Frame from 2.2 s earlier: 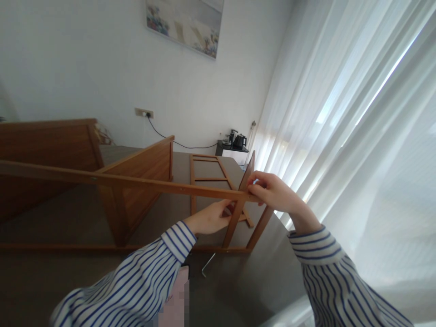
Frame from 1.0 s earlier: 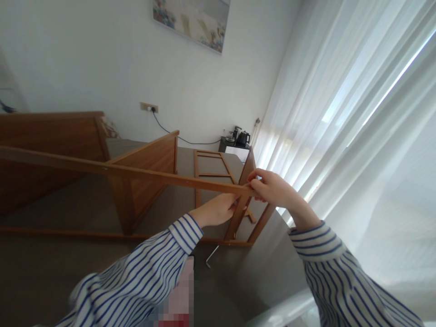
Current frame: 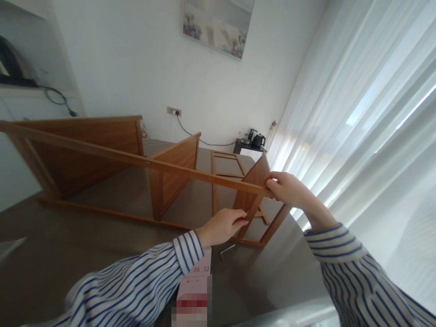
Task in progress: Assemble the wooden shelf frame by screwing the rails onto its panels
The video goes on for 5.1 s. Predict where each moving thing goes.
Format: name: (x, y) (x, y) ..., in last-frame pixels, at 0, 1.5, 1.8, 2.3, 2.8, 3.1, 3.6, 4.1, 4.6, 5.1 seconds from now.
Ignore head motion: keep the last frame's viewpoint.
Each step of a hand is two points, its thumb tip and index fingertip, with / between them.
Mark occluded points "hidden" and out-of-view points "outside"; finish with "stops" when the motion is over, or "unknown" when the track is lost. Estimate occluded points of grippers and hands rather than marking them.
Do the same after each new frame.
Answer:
wooden shelf panel: (251, 193) (252, 195) (251, 191) (251, 190) (251, 190) (250, 189) (250, 182) (256, 177) (258, 174) (258, 169)
left hand: (249, 221)/(248, 225) (179, 217)/(171, 222) (216, 225)/(216, 228) (183, 243)/(184, 245) (182, 244)/(181, 248) (201, 224)/(204, 223) (254, 202)/(257, 201) (265, 199)/(267, 197) (266, 199)/(269, 195) (266, 194)/(261, 187)
right hand: (269, 183)/(265, 188) (271, 184)/(267, 188) (269, 183)/(265, 187) (271, 183)/(267, 186) (270, 182)/(263, 185) (269, 181)/(259, 183) (267, 183)/(258, 176) stops

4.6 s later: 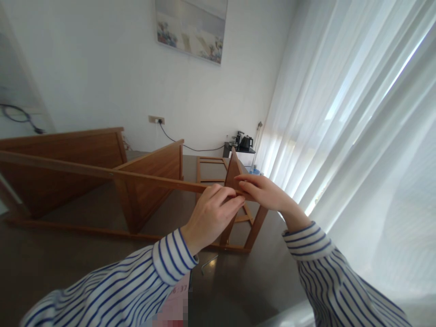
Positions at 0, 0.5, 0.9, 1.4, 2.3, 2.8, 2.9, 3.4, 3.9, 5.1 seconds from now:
wooden shelf panel: (234, 178) (232, 173) (237, 181) (233, 179) (229, 175) (230, 175) (230, 175) (230, 174) (230, 168) (234, 190)
left hand: (241, 205)/(244, 200) (241, 199)/(237, 191) (239, 197)/(235, 201) (238, 197)/(236, 200) (238, 197)/(236, 201) (237, 196)/(234, 200) (237, 196)/(234, 200) (239, 195)/(234, 200) (238, 194)/(234, 184) (240, 199)/(245, 187)
right hand: (241, 183)/(233, 180) (241, 182)/(232, 179) (240, 182)/(234, 182) (238, 186)/(235, 192) (234, 182)/(231, 189) (236, 182)/(232, 187) (235, 181)/(232, 188) (237, 180)/(232, 186) (238, 181)/(232, 185) (240, 183)/(238, 185)

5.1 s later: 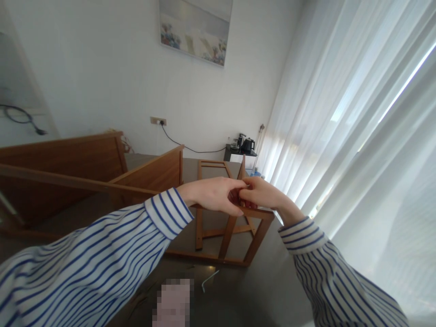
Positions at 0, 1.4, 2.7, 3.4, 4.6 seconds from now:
left hand: (243, 215)/(248, 201) (242, 217)/(244, 207) (238, 216)/(244, 208) (235, 216)/(244, 212) (237, 218)/(246, 212)
right hand: (242, 196)/(241, 198) (242, 201)/(241, 197) (249, 209)/(245, 194) (246, 220)/(249, 198) (243, 270)/(239, 268)

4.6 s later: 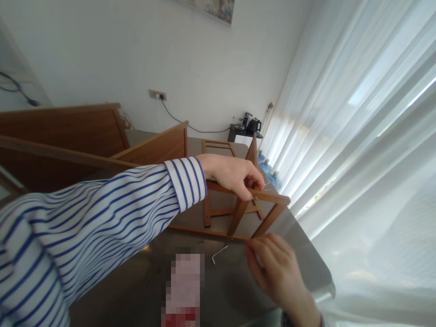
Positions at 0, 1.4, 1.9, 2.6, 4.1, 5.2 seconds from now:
silver hex key: (219, 253) (260, 209) (257, 207) stops
right hand: (253, 248)/(250, 246) (265, 235)/(262, 217) (261, 231)/(255, 216) (253, 224)/(252, 216) (251, 228)/(246, 215) (258, 228)/(248, 217)

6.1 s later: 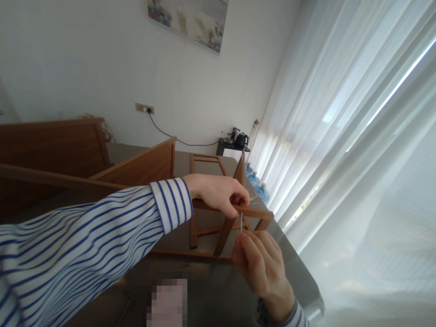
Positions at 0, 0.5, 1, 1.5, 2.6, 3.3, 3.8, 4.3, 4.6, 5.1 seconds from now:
silver hex key: (241, 223) (241, 225) (241, 222) (239, 224) (242, 222) (249, 217) (242, 224) (242, 223) stops
right hand: (237, 247)/(236, 236) (246, 250)/(239, 236) (243, 248)/(237, 231) (238, 247)/(231, 233) (243, 247)/(235, 229) (247, 244)/(237, 229) (241, 248)/(232, 236) (241, 246)/(231, 234) (240, 246)/(231, 233) (235, 244)/(229, 228)

